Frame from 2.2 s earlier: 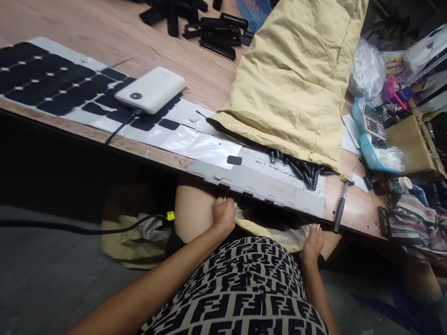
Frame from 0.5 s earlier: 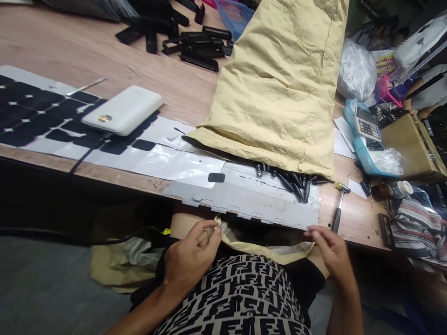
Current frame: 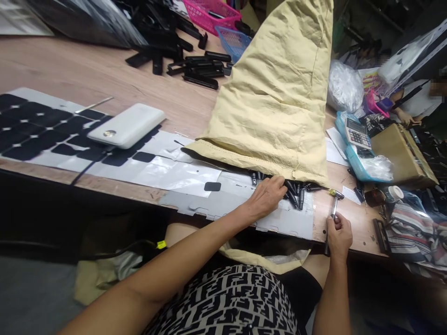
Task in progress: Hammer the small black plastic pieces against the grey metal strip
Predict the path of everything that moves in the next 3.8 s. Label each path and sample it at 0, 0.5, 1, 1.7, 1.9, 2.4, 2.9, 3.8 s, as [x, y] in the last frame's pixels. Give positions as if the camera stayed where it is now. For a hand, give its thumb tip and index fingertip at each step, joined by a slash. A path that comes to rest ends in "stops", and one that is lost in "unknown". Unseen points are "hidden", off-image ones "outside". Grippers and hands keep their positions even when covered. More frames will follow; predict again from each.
small hammer with yellow tip: [332, 220] [327, 223] [315, 223] [296, 222] [286, 222] [280, 219] [296, 215] [300, 217]
small black plastic piece: [286, 190] [268, 198] [269, 197] [270, 197] [270, 196] [266, 195] [270, 196] [270, 200]
left hand: [280, 191]/[280, 195] [268, 204]/[269, 197] [270, 199]/[270, 197] [269, 199]/[272, 194] [269, 198]/[273, 195] [268, 197]/[272, 196] [269, 197]/[271, 196] [265, 204]/[268, 208]

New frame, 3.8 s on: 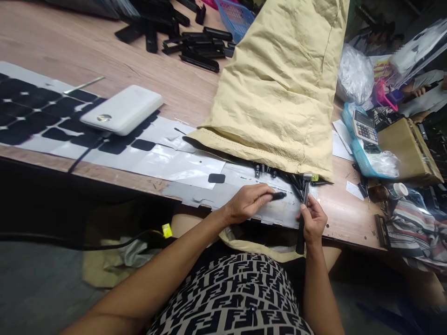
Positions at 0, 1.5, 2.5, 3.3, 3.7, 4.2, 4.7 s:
small hammer with yellow tip: [304, 212] [302, 213] [300, 214] [286, 214] [291, 214] [304, 214] [306, 215]
small black plastic piece: [257, 170] [255, 169] [273, 190] [268, 188] [272, 190] [275, 189] [271, 233]
left hand: [271, 199]/[273, 203] [264, 174]/[256, 168] [272, 192]/[273, 188] [271, 192]/[274, 188] [271, 192]/[274, 189] [271, 186]/[270, 193] [268, 231]/[270, 231]
right hand: [303, 205]/[305, 193] [300, 206]/[303, 194] [299, 208]/[301, 195] [286, 221]/[284, 205] [291, 219]/[291, 204] [304, 210]/[307, 197] [306, 210]/[309, 197]

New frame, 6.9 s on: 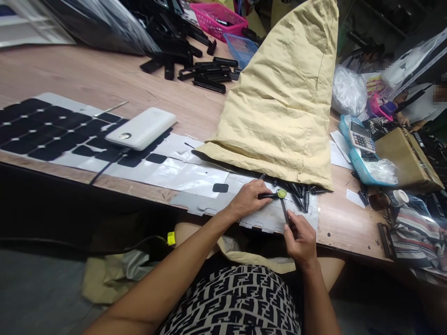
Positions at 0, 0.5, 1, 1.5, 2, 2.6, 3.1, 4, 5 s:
small hammer with yellow tip: [287, 220] [289, 219] [302, 223] [298, 222] [298, 221] [296, 220] [294, 221] [298, 222] [303, 223]
small black plastic piece: [267, 195] [269, 195] [273, 194] [278, 232] hidden hidden hidden hidden hidden
small black plastic piece: hidden hidden [262, 177] [262, 177] [263, 178] [269, 198] [272, 198] [272, 196] [272, 245]
left hand: [271, 198]/[274, 196] [271, 198]/[274, 196] [271, 192]/[271, 197] [273, 228]/[273, 228] [270, 190]/[264, 189] [266, 200]/[267, 198] [272, 200]/[273, 196] [272, 197]/[273, 196] [268, 246]/[269, 243]
right hand: [289, 226]/[287, 210] [289, 225]/[287, 209] [302, 216]/[302, 203] [298, 217]/[299, 205] [296, 218]/[297, 205] [295, 219]/[296, 206] [294, 222]/[294, 208] [297, 221]/[296, 208] [304, 217]/[304, 205]

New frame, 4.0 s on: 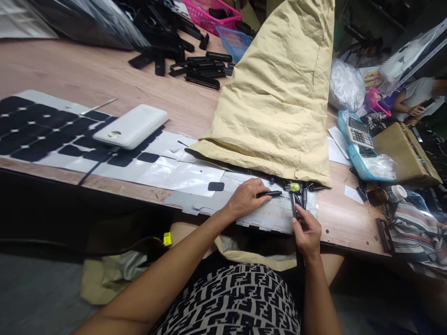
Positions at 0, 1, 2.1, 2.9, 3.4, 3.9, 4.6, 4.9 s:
small hammer with yellow tip: [295, 219] [301, 220] [300, 221] [280, 218] [289, 216] [299, 219] [299, 222] [298, 223]
small black plastic piece: [269, 194] [270, 243] hidden hidden hidden hidden hidden hidden
small black plastic piece: hidden hidden [273, 195] [263, 192] [269, 192] [270, 187] hidden hidden
left hand: [270, 195]/[271, 194] [266, 244]/[267, 240] [265, 200]/[264, 195] [267, 195]/[269, 195] [267, 193]/[268, 193] [263, 181]/[260, 196] [272, 247]/[272, 241] [290, 201]/[280, 200]
right hand: [294, 218]/[294, 205] [301, 214]/[301, 202] [299, 215]/[300, 203] [282, 224]/[279, 207] [290, 218]/[289, 204] [301, 211]/[300, 199] [301, 214]/[300, 202] [300, 215]/[301, 203]

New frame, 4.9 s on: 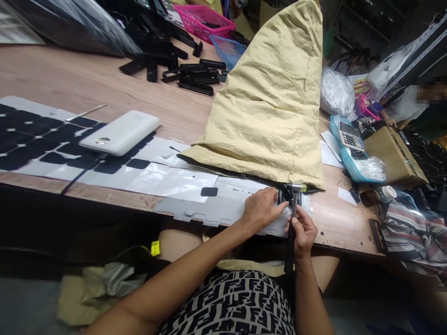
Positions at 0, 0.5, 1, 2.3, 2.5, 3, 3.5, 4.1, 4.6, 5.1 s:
small hammer with yellow tip: [293, 225] [288, 225] [280, 221] [297, 222] [296, 222] [295, 224] [292, 225] [290, 223] [280, 220] [279, 219]
small black plastic piece: [280, 197] [265, 199] [264, 197] [268, 193] [267, 194] [264, 244] hidden hidden hidden hidden
small black plastic piece: hidden hidden hidden [278, 194] [278, 194] [278, 194] [281, 195] [264, 195] stops
left hand: [284, 204]/[275, 204] [262, 202]/[262, 198] [263, 201]/[264, 197] [262, 190]/[255, 201] [263, 191]/[255, 202] [263, 249]/[262, 242] [284, 200]/[280, 192] [267, 199]/[268, 190] [262, 197]/[265, 194] [263, 197]/[265, 193]
right hand: [294, 218]/[295, 205] [287, 219]/[288, 206] [280, 224]/[279, 208] [299, 212]/[298, 202] [297, 213]/[296, 203] [295, 214]/[296, 203] [292, 215]/[293, 204] [289, 216]/[291, 204] [279, 223]/[278, 205] [280, 222]/[278, 207]

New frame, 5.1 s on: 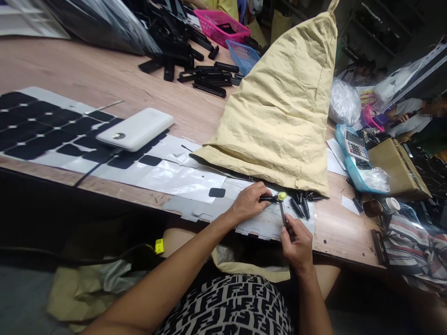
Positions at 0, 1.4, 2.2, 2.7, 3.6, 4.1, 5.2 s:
small hammer with yellow tip: [285, 225] [303, 233] [308, 236] [297, 233] [292, 226] [301, 231] [314, 236]
small black plastic piece: [268, 198] [270, 229] hidden hidden hidden hidden hidden
small black plastic piece: hidden [297, 208] [299, 204] [277, 202] [275, 199] [276, 200] [272, 243]
left hand: [269, 201]/[272, 198] [273, 226]/[267, 230] [304, 215]/[297, 214] [277, 205]/[275, 201] [276, 201]/[278, 200] [274, 202]/[275, 200] [271, 246]/[274, 242]
right hand: [286, 228]/[285, 212] [305, 223]/[310, 210] [310, 225]/[313, 213] [297, 229]/[302, 212] [289, 230]/[289, 211] [300, 223]/[305, 208] [318, 226]/[321, 213]

